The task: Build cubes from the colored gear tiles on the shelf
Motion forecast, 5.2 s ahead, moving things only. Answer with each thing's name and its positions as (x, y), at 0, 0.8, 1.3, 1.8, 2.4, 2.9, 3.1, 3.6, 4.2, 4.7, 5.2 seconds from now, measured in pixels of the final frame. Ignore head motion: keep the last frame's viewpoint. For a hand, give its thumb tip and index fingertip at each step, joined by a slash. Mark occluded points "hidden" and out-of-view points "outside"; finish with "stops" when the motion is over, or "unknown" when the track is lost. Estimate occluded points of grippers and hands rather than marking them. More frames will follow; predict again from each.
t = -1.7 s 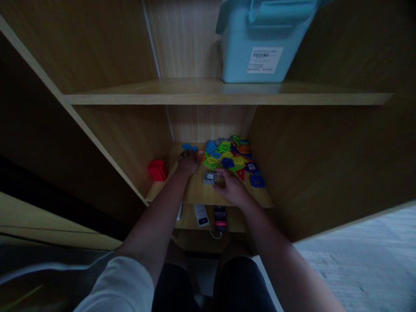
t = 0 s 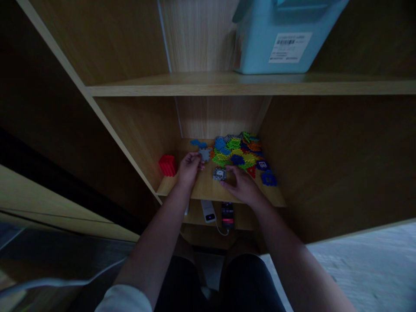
plain gray gear tile: (205, 154) (205, 158) (212, 162) (220, 164) (220, 163) (220, 163) (219, 165) (221, 165) (220, 164) (220, 171) (220, 173)
left hand: (201, 154)/(198, 156) (199, 153)/(202, 156) (211, 162)/(213, 159) (218, 169)/(221, 165) (219, 168)/(219, 164) (221, 168)/(220, 165) (221, 168)/(220, 165) (219, 168)/(219, 165) (217, 169)/(216, 160) (218, 184)/(217, 165) (218, 183)/(218, 165)
right hand: (222, 182)/(224, 168) (222, 181)/(224, 168) (226, 173)/(227, 164) (223, 167)/(225, 163) (225, 167)/(226, 163) (226, 167)/(225, 165) (226, 167)/(223, 166) (229, 166)/(224, 165) (225, 169)/(224, 164) (225, 176)/(224, 169) (224, 179)/(223, 169)

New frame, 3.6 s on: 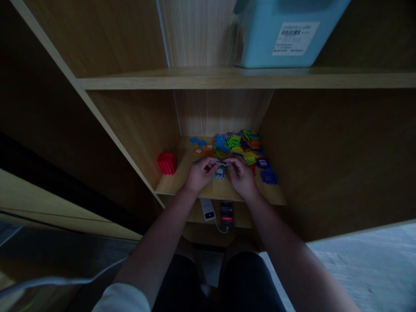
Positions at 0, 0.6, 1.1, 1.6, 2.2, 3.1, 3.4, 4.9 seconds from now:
left hand: (219, 166)/(219, 163) (217, 167)/(216, 158) (218, 182)/(217, 163) stops
right hand: (229, 164)/(224, 163) (225, 167)/(224, 162) (225, 175)/(224, 167) (224, 177)/(223, 167) (224, 178)/(222, 167) (223, 177)/(223, 167) (233, 162)/(230, 158) (217, 138)/(215, 135)

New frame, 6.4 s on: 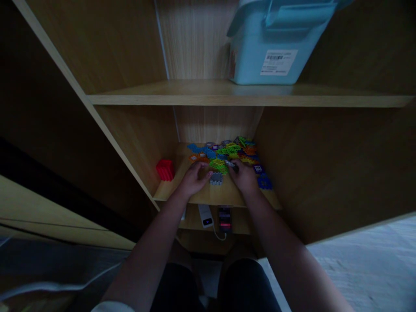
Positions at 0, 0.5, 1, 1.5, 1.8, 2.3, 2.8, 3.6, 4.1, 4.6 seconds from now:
gray gear tile with white picture: (229, 164) (223, 166) (214, 172) (217, 173) (216, 175) stops
gray gear tile with white picture: hidden hidden hidden (233, 162) (233, 162) (233, 162) (233, 162) (228, 171) (229, 168) (224, 167)
left hand: (212, 173)/(209, 168) (212, 173)/(209, 165) (209, 174)/(213, 170) (209, 176)/(209, 161) (216, 186)/(212, 165) (216, 186)/(213, 168) (216, 185)/(213, 168) (216, 185)/(213, 168) (216, 185)/(214, 168) (216, 179)/(212, 166)
right hand: (230, 166)/(230, 164) (227, 169)/(221, 165) (218, 178)/(216, 169) (221, 179)/(221, 174) (221, 180)/(221, 176) (220, 181)/(221, 178) (219, 182)/(221, 178) (229, 176)/(229, 170) (229, 173)/(231, 166) (226, 174)/(228, 168)

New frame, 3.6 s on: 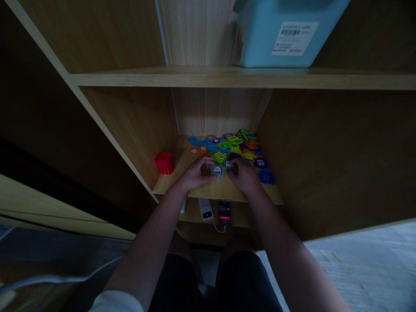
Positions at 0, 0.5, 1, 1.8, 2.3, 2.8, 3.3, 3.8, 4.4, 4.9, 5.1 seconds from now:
gray gear tile with white picture: (229, 165) (230, 161) (226, 161) (216, 166) (216, 168) stops
left hand: (217, 179)/(214, 161) (217, 179)/(215, 162) (217, 173)/(213, 160) (212, 168)/(214, 164) (212, 168)/(216, 167) (215, 170)/(217, 169) (214, 171)/(218, 165) (217, 180)/(215, 160) stops
right hand: (230, 170)/(230, 164) (231, 167)/(233, 160) (228, 168)/(229, 162) (223, 174)/(217, 170) (219, 173)/(219, 165) (222, 171)/(221, 170) (221, 172)/(223, 171) (222, 174)/(223, 171) stops

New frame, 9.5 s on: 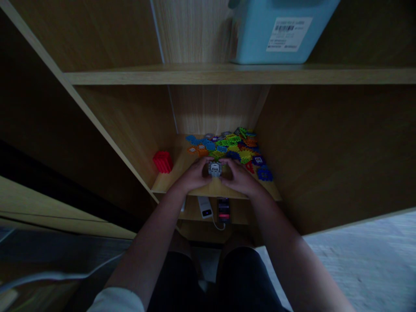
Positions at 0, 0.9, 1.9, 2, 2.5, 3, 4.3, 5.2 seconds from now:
left hand: (210, 178)/(214, 161) (213, 178)/(214, 160) (200, 163)/(202, 163) (201, 164)/(203, 163) (203, 165)/(204, 165) (202, 164)/(204, 164) (213, 180)/(214, 160) (204, 163)/(205, 160)
right hand: (222, 178)/(219, 162) (220, 176)/(220, 161) (231, 167)/(226, 164) (230, 168)/(226, 164) (228, 170)/(224, 165) (228, 170)/(224, 165) (219, 178)/(219, 159) (229, 161)/(226, 159)

